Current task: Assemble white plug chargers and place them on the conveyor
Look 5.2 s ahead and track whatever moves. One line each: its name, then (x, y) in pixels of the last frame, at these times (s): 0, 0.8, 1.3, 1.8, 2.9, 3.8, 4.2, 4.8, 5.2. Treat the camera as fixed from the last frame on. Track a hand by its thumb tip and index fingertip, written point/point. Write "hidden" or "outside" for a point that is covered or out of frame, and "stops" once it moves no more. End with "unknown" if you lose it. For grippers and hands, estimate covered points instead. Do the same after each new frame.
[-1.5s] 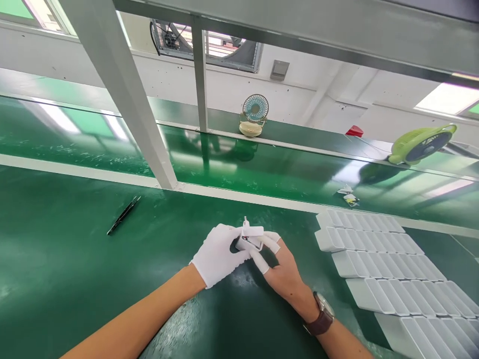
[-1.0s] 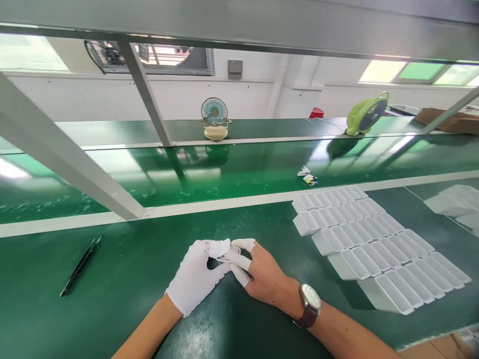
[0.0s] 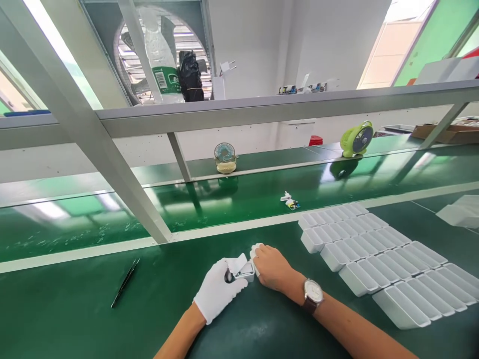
white plug charger: (241, 268) (216, 210) (100, 235) stops
circuit board with white plug cap: (290, 201) (290, 201) (290, 201) (274, 202) hidden (277, 249) (259, 252) (261, 255) (252, 262)
white charger housing: hidden hidden hidden hidden (318, 237) (229, 254) (228, 260) (229, 266) (232, 274)
left hand: (241, 280)/(238, 268) (202, 210)/(196, 214) (240, 225)/(234, 216) (258, 209)/(254, 205) (320, 247)/(318, 245) (227, 263)/(227, 261) (228, 270)/(231, 278) (232, 280)/(225, 253) (235, 285)/(232, 260)
right hand: (260, 268)/(258, 267) (258, 266)/(257, 268) (257, 266)/(255, 266) (257, 266)/(257, 264) (253, 294)/(251, 300) (251, 280)/(254, 250) (255, 269)/(258, 242) (265, 262)/(258, 239) (260, 272)/(249, 250)

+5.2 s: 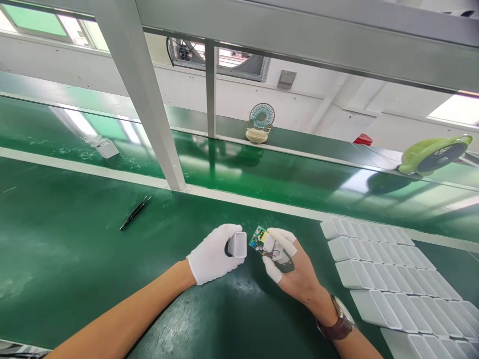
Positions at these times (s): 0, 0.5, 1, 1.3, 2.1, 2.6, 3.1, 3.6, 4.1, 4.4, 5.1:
circuit board with white plug cap: (264, 243) (256, 253) (255, 256) (254, 256) (255, 255) (255, 256) (255, 256) (255, 255) (257, 255) (254, 250) (247, 237)
left hand: (238, 257)/(242, 233) (237, 257)/(246, 230) (236, 256)/(252, 237) (237, 255)/(253, 241) (238, 256)/(251, 237) (238, 256)/(251, 242) (238, 254)/(249, 250) (237, 256)/(250, 239) (245, 258)/(244, 257) (241, 254)/(248, 239) (243, 242)/(246, 240)
right hand: (271, 257)/(269, 233) (265, 267)/(263, 243) (263, 270)/(257, 249) (262, 270)/(256, 249) (261, 269)/(256, 246) (260, 270)/(256, 247) (261, 269)/(257, 246) (259, 268)/(257, 244) (256, 269)/(261, 241) (260, 265)/(262, 242) (260, 260)/(253, 243)

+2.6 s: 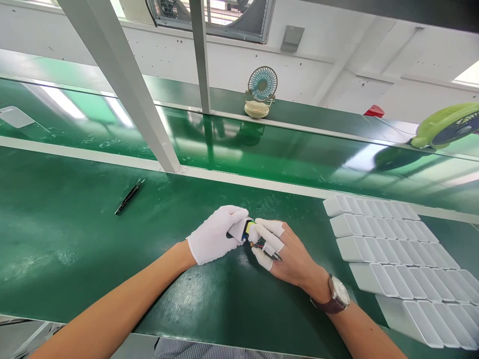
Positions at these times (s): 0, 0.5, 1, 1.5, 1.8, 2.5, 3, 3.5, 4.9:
circuit board with white plug cap: (254, 235) (255, 235) (255, 235) (257, 234) (254, 229) (247, 217) (249, 217) stops
white charger housing: (238, 230) (238, 230) (238, 230) (242, 232) (242, 228) (246, 226) (248, 227) (247, 232) (246, 235)
left hand: (237, 236)/(251, 222) (237, 234)/(248, 230) (236, 236)/(249, 219) (245, 238)/(244, 237) (241, 234)/(247, 219) (242, 223)/(246, 221) (247, 222)/(248, 216) (250, 224)/(251, 216) (249, 243)/(244, 241)
right hand: (260, 248)/(255, 227) (261, 247)/(256, 226) (258, 247)/(257, 224) (256, 248)/(261, 221) (260, 244)/(261, 222) (259, 239)/(252, 223) (258, 238)/(248, 227) (257, 241)/(248, 230) (264, 250)/(255, 254)

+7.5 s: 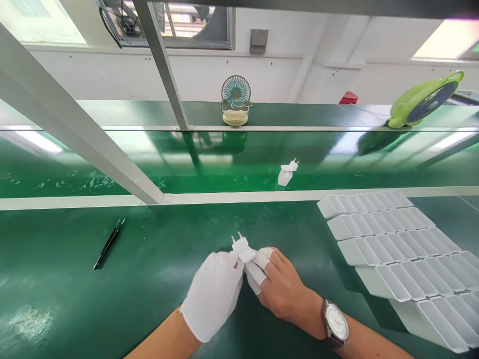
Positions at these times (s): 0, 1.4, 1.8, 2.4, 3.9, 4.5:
circuit board with white plug cap: (243, 249) (239, 246) (237, 244) (246, 241) (253, 232) (254, 228)
white charger housing: hidden (243, 262) (243, 260) (251, 257) (252, 247) (253, 247)
left hand: (231, 264)/(236, 271) (233, 297)/(215, 314) (228, 232)/(223, 250) (252, 269)/(247, 238) (244, 256)/(246, 253) (249, 261)/(247, 237)
right hand: (259, 273)/(259, 286) (249, 270)/(237, 262) (250, 269)/(240, 255) (258, 247)/(249, 251) (259, 251)/(248, 241) (265, 241)/(257, 233)

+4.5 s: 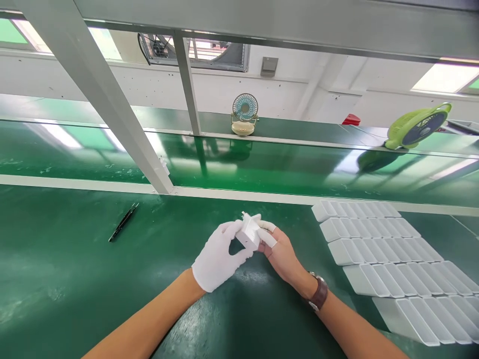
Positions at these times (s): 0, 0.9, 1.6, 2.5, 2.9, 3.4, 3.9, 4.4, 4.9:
circuit board with white plug cap: (251, 219) (273, 215) (268, 226) (261, 230) (253, 218) (258, 216) (264, 215) (235, 218) (218, 203)
white charger housing: (249, 235) (264, 233) (265, 239) (258, 240) (246, 235) (235, 237) (255, 233) (234, 228) (222, 212)
left hand: (244, 248)/(244, 226) (242, 251)/(244, 228) (241, 246)/(246, 236) (243, 247)/(241, 242) (246, 258)/(240, 221) (249, 254)/(245, 225) (241, 248)/(240, 224) (228, 233)/(219, 232) (227, 234)/(222, 226)
right hand: (259, 230)/(253, 225) (252, 239)/(250, 233) (250, 250)/(243, 234) (248, 252)/(240, 234) (254, 235)/(253, 231) (255, 232)/(249, 233) (251, 242)/(252, 231) (254, 244)/(248, 228) (243, 257)/(233, 238)

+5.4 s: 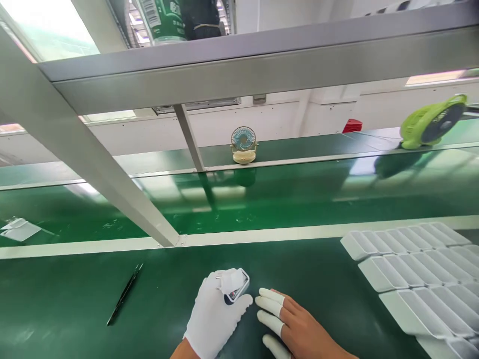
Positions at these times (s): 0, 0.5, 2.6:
circuit board with white plug cap: (231, 281) (250, 298) (217, 227)
white charger housing: (237, 289) (259, 307) (227, 236)
left hand: (242, 294)/(239, 278) (245, 283)/(237, 272) (372, 313)/(350, 307)
right hand: (268, 333)/(252, 313) (269, 344)/(261, 319) unknown

